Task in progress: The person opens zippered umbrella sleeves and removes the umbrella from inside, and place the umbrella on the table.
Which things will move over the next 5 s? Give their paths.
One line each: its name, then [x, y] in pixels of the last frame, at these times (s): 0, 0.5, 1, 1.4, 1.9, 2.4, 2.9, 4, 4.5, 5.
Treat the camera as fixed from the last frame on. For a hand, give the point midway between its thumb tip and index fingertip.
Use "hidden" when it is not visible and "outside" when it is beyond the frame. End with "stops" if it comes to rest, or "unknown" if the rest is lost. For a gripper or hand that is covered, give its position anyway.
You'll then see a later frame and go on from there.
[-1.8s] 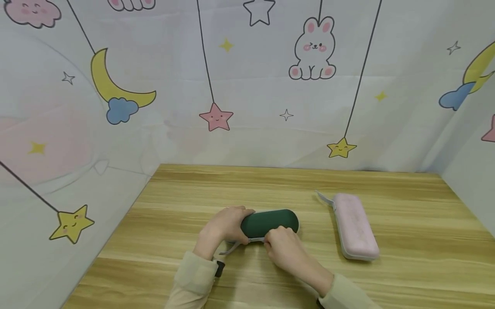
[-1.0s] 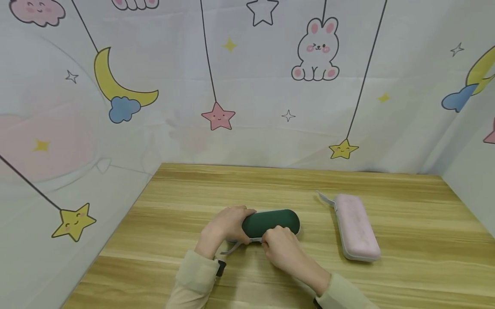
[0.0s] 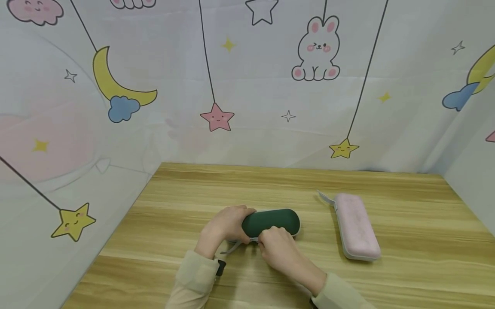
left hand: [249, 223] [249, 223] [249, 223] [249, 223] [250, 223] [250, 224] [254, 226] [269, 224] [269, 222] [270, 218]
right hand: [257, 246] [255, 246] [255, 245] [255, 245] [255, 245] [256, 248] [257, 243] [273, 220] [278, 210] [277, 210]

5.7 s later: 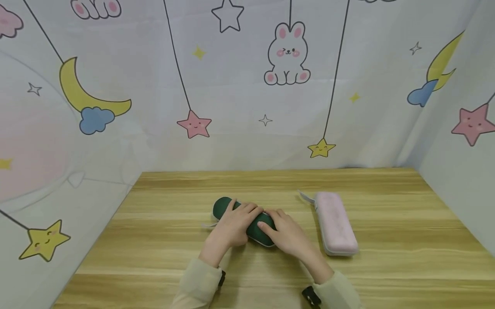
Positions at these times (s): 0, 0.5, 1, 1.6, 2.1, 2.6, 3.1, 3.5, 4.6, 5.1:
dark green zippered umbrella case: [245, 221] [246, 219] [245, 220] [243, 221] [242, 222] [242, 222] [241, 222] [238, 224] [233, 224] [233, 224]
left hand: [251, 219] [251, 218] [248, 218] [241, 215] [239, 214] [234, 211] [237, 205] [227, 207] [217, 207] [217, 206]
right hand: [257, 216] [257, 218] [252, 224] [247, 234] [252, 234] [254, 230] [248, 227] [248, 229] [241, 221] [239, 222]

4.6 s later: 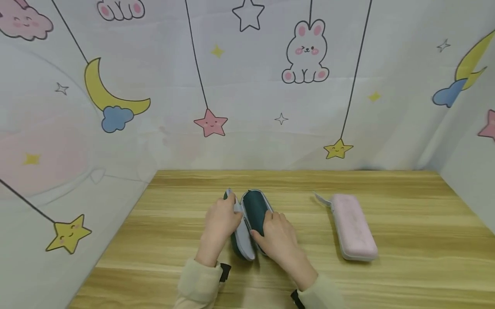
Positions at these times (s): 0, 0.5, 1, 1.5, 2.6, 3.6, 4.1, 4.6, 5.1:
dark green folded umbrella: [258, 221] [260, 220] [260, 220] [261, 220] [261, 213] [274, 209] [278, 210] [279, 213] [281, 214]
right hand: [256, 222] [254, 223] [255, 219] [257, 218] [259, 208] [270, 202] [275, 203] [276, 210] [278, 210]

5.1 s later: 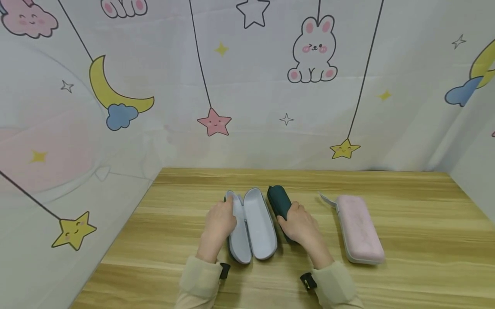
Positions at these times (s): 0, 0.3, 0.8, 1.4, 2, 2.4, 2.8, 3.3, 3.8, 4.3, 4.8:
left hand: [226, 205] [226, 205] [226, 206] [228, 208] [229, 207] [233, 206] [238, 208] [246, 212] [260, 220] [278, 226] [293, 232]
right hand: [282, 211] [282, 213] [280, 214] [279, 212] [280, 210] [286, 208] [286, 204] [288, 209] [294, 217] [297, 227] [305, 229]

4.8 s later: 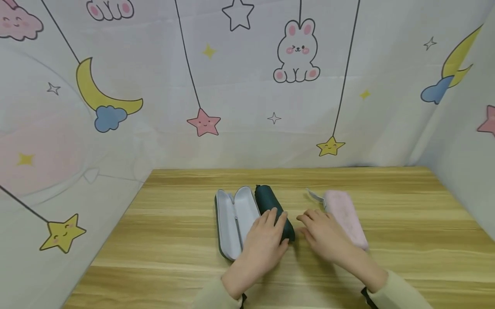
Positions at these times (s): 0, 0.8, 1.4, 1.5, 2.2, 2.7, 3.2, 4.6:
left hand: [282, 225] [300, 225] [313, 224] [315, 225] [334, 222] [344, 225] [346, 229] [349, 230]
right hand: [294, 222] [312, 215] [316, 204] [317, 202] [317, 191] [313, 190] [312, 194] [314, 197]

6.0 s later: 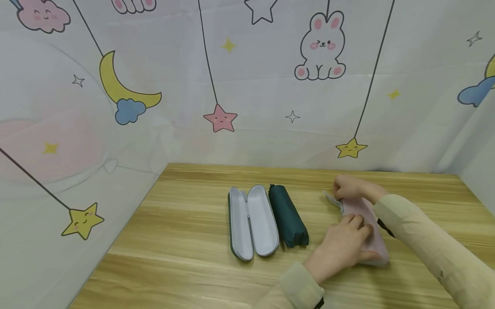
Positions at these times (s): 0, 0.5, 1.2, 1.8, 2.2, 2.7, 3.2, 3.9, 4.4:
right hand: [334, 194] [335, 192] [333, 193] [334, 193] [337, 193] [341, 195] [345, 196] [348, 198] [350, 199]

